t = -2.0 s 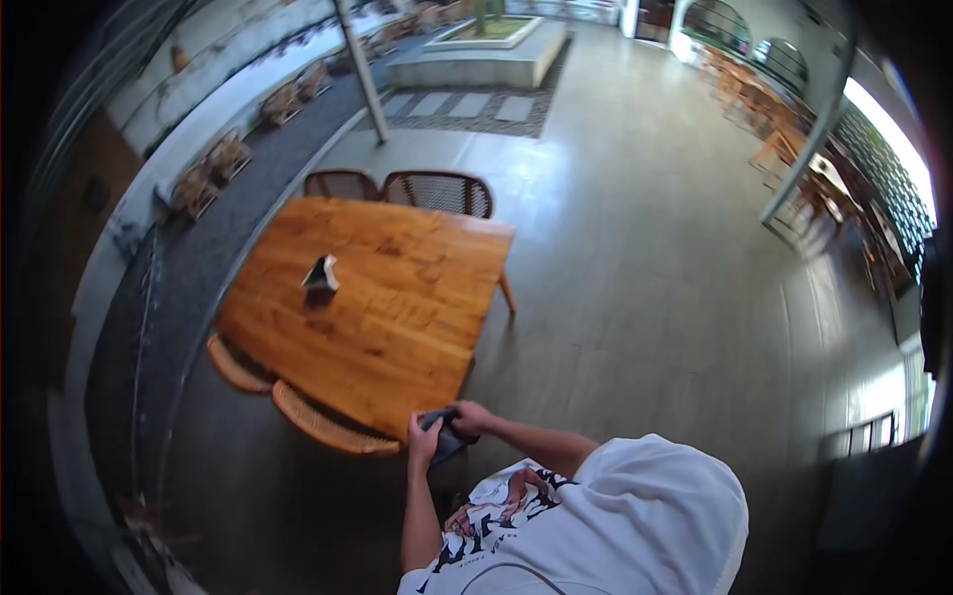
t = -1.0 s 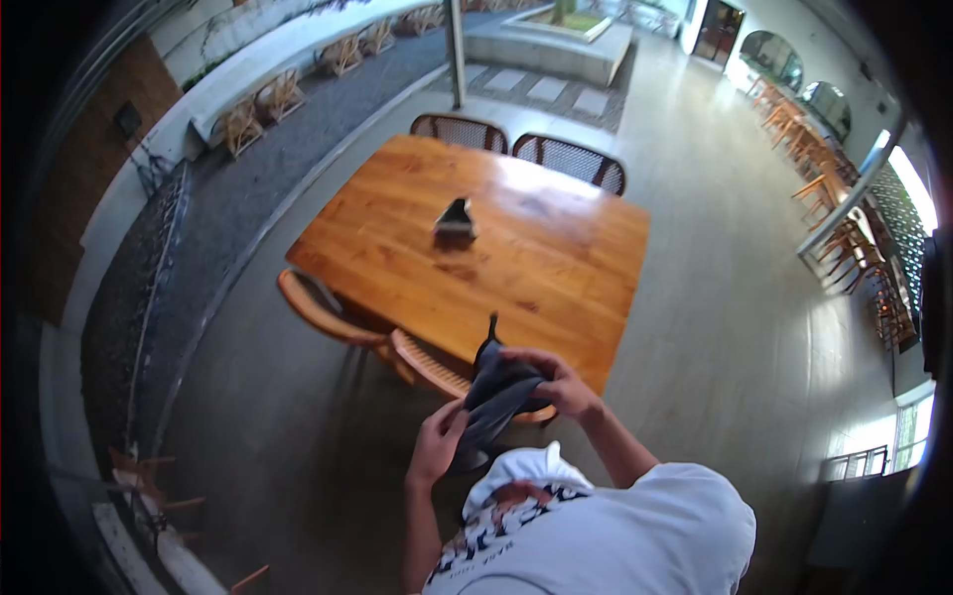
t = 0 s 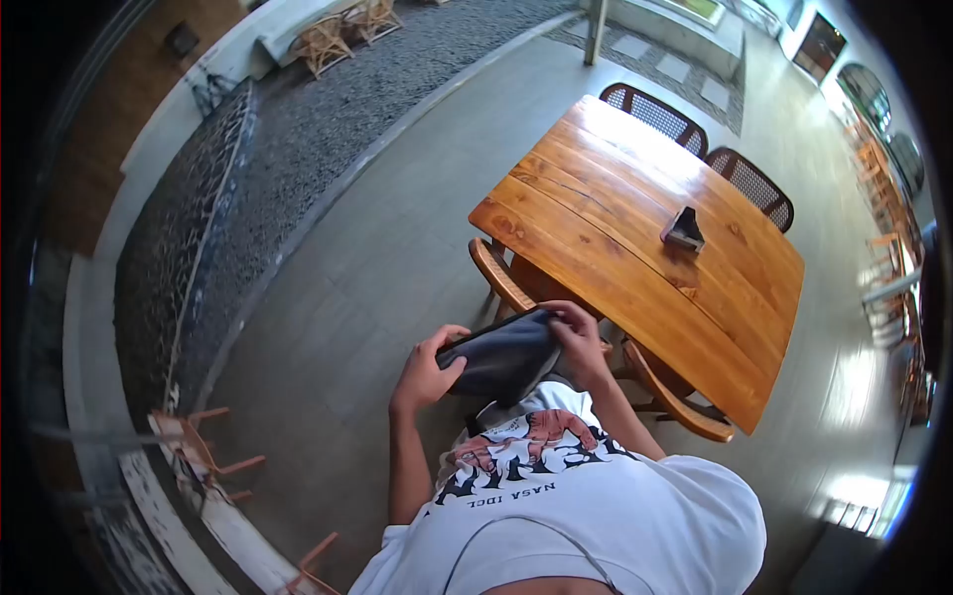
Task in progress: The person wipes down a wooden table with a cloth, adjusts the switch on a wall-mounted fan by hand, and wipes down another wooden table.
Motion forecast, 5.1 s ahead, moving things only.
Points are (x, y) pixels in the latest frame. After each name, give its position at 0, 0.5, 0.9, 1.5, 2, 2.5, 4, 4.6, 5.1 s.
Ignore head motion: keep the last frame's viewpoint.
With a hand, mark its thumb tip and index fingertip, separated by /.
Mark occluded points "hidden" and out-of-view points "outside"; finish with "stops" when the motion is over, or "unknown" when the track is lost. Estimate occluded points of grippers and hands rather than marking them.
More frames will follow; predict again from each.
dark gray and purple cloth: (502, 358) (518, 198) (520, 216) (537, 191) (580, 153) (597, 116) (678, 31) (741, 48) (799, 79)
left hand: (466, 359)/(463, 337) (492, 172)/(489, 145) (496, 243)/(509, 218) (497, 195)/(518, 177) (553, 151)/(550, 155) (589, 107)/(583, 111) (678, 22)/(679, 23) (739, 38)/(732, 35) (801, 68)/(798, 69)
right hand: (551, 322)/(542, 306) (562, 181)/(568, 167) (497, 247)/(511, 223) (501, 198)/(527, 182) (545, 143)/(572, 135) (582, 107)/(593, 108) (677, 38)/(682, 44) (752, 63)/(755, 66) (807, 100)/(809, 98)

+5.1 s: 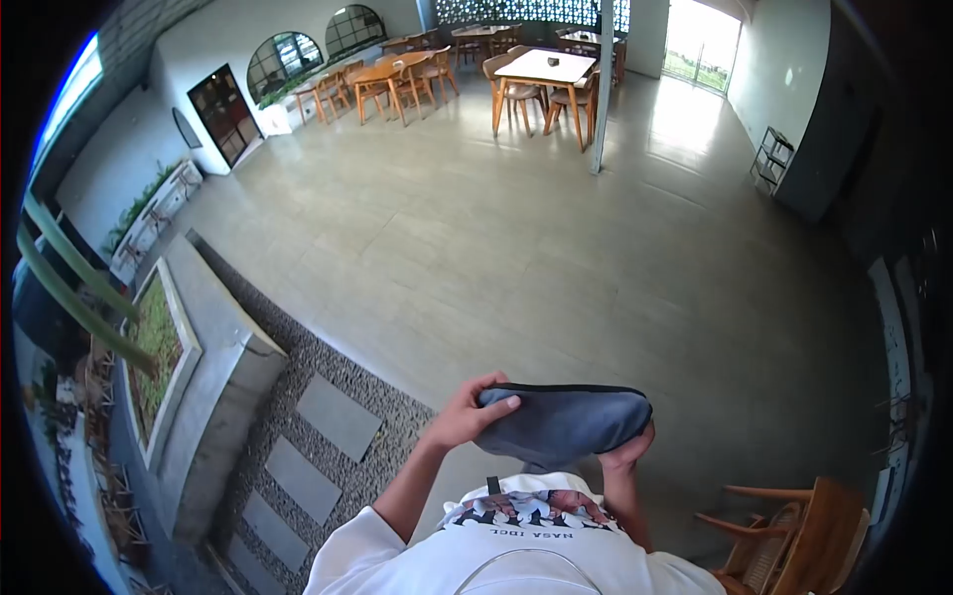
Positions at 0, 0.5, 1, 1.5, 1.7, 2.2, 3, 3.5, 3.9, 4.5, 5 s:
dark gray and purple cloth: (563, 422) (542, 224) (543, 161) (580, 112) (560, 89) (550, 72) (568, 57) (578, 47) (579, 49) (593, 52) (598, 51)
left hand: (516, 397)/(508, 400) (490, 217)/(495, 221) (528, 144)/(520, 150) (565, 97)/(559, 103) (541, 81)/(541, 84) (537, 59)/(537, 64) (563, 54)/(564, 57) (575, 44)/(575, 44) (577, 46)/(576, 48) (583, 60)/(586, 63) (598, 89)/(592, 88)
right hand: (643, 416)/(623, 395) (581, 226)/(573, 207) (571, 168)/(567, 171) (602, 117)/(601, 118) (583, 88)/(582, 90) (573, 79)/(567, 80) (573, 56)/(571, 57) (584, 48)/(585, 47) (580, 49)/(576, 51) (594, 43)/(588, 43) (595, 47)/(592, 47)

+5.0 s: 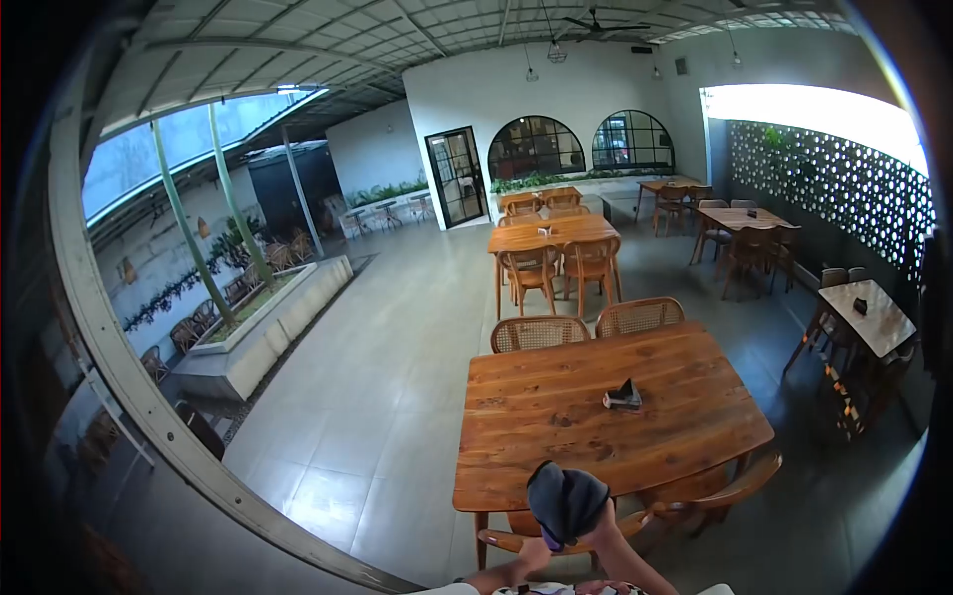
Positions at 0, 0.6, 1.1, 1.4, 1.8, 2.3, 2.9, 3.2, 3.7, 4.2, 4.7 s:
dark gray and purple cloth: (566, 504) (593, 547) (612, 574) (584, 570) (535, 551) (493, 589) outside (255, 588) (215, 503) (248, 451) (271, 451)
wooden chair with woven cane back: (521, 535) (521, 558) (530, 574) stops
left hand: (551, 552)/(555, 538) (521, 581)/(518, 588) outside (564, 567)/(573, 560) (492, 532)/(500, 549) (413, 594)/(436, 577) outside outside (224, 507)/(221, 503) (239, 433)/(247, 433) (267, 432)/(274, 430)
right hand: (594, 483)/(573, 475) (620, 523)/(593, 519) (637, 554)/(611, 559) (595, 549)/(575, 548) (578, 529)/(549, 527) (572, 562)/(540, 561) outside/(285, 590) (273, 586)/(276, 571) (229, 489)/(222, 484) (258, 461)/(270, 460) (292, 470)/(296, 455)

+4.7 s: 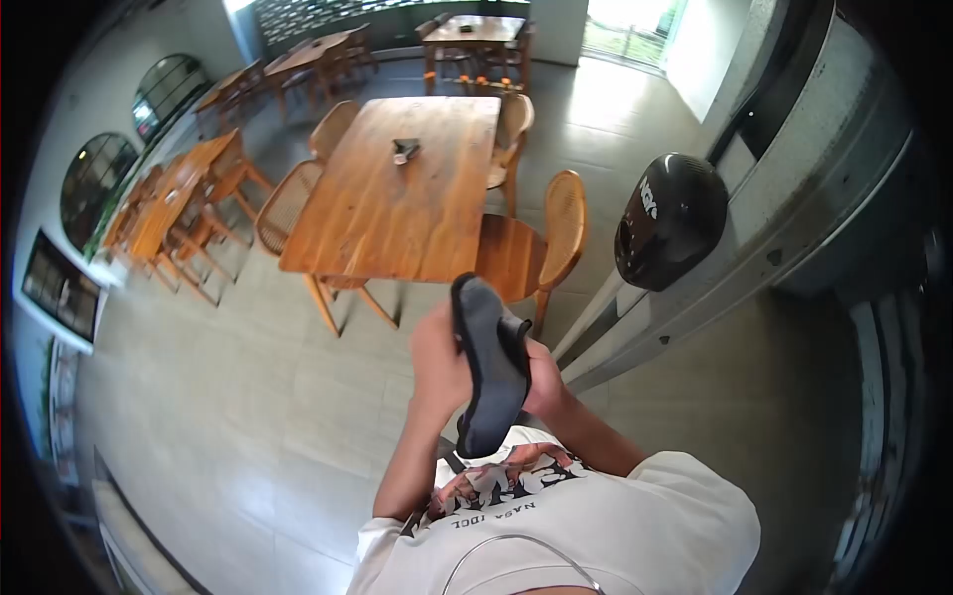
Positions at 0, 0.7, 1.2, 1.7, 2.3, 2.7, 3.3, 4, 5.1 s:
dark gray and purple cloth: (491, 364) (530, 350) (534, 371) (553, 361) (567, 331) (552, 359) (548, 369) (547, 358) (544, 377)
left hand: (485, 322)/(478, 308) (621, 245)/(623, 268) (640, 259)/(633, 260) (626, 241)/(619, 251) (616, 231)/(627, 249) (629, 239)/(631, 264) (618, 259)/(623, 240) (627, 264)/(628, 233) (545, 322)/(542, 326)
right hand: (510, 333)/(481, 330) (559, 357)/(547, 328) (566, 386)/(556, 347) (572, 354)/(553, 330) (585, 374)/(553, 341) (569, 360)/(553, 327) (575, 351)/(554, 333) (579, 362)/(558, 338) (549, 371)/(548, 354)

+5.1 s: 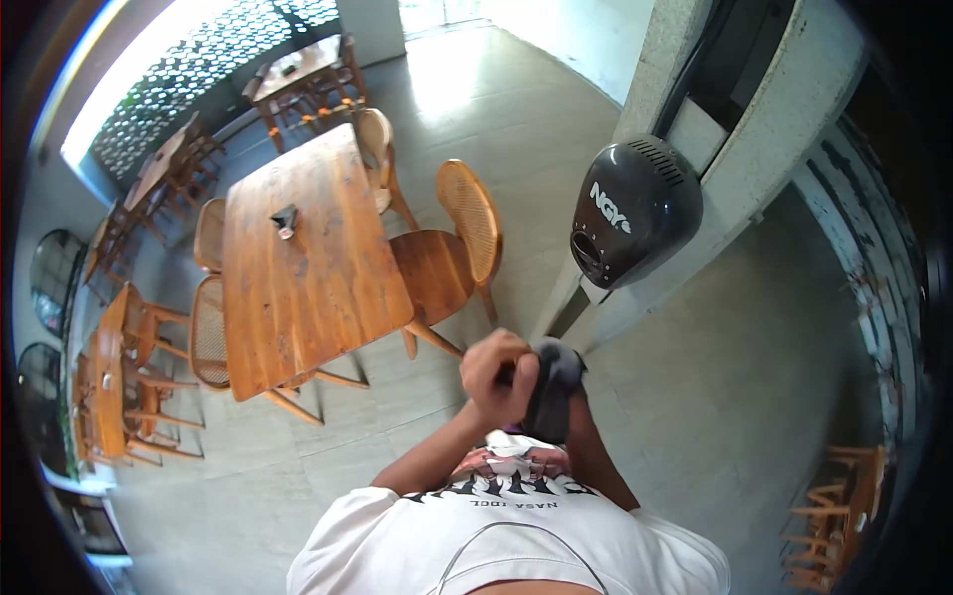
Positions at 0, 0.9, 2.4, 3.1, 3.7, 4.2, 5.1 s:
dark gray and purple cloth: (548, 390) (747, 300) (512, 105) (430, 76) (346, 101) (324, 153) (322, 161)
left hand: (529, 353)/(527, 355) (688, 261)/(729, 267) (510, 98)/(492, 107) (418, 86)/(411, 88) (345, 113)/(341, 118) (327, 153)/(316, 160) (329, 160)/(320, 171)
right hand: (543, 374)/(532, 358) (754, 312)/(740, 282) (518, 101)/(502, 101) (418, 64)/(411, 72) (343, 88)/(335, 95) (328, 147)/(316, 144) (313, 162)/(302, 163)

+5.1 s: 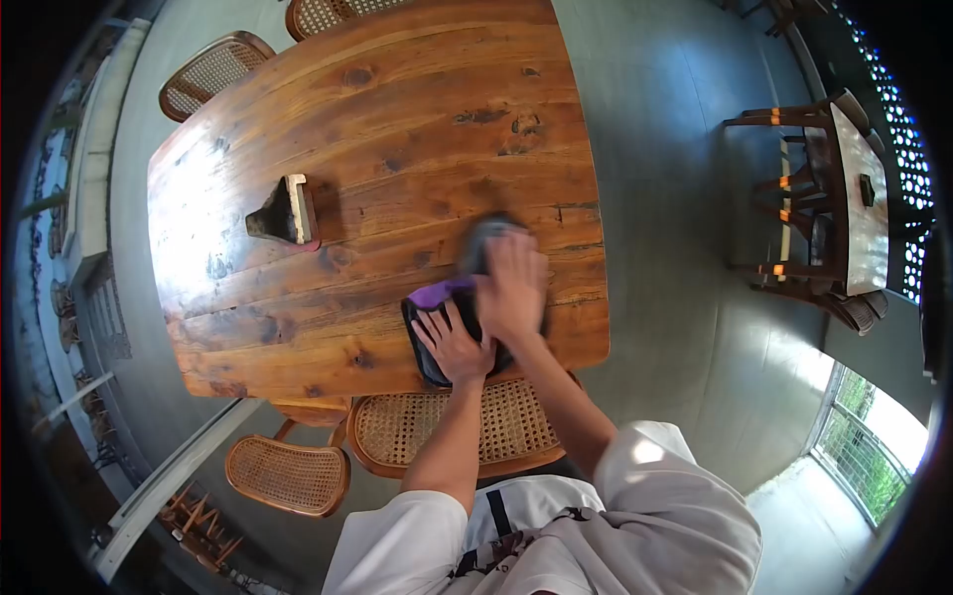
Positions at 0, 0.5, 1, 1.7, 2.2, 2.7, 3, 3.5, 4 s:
dark gray and purple cloth: (474, 305) (437, 301) (445, 304) (500, 341) (500, 343) (501, 345) (496, 345) (500, 341) (503, 331)
left hand: (485, 316)/(447, 293) (471, 319)/(433, 305) (482, 315)/(442, 300) (495, 340)/(460, 318) (497, 345)/(462, 322) (499, 345)/(462, 321) (502, 345)/(463, 322) (505, 340)/(463, 319) (501, 326)/(455, 312)
right hand: (478, 282)/(505, 238) (405, 274)/(413, 226) (437, 275)/(418, 240) (530, 337)/(559, 302) unknown

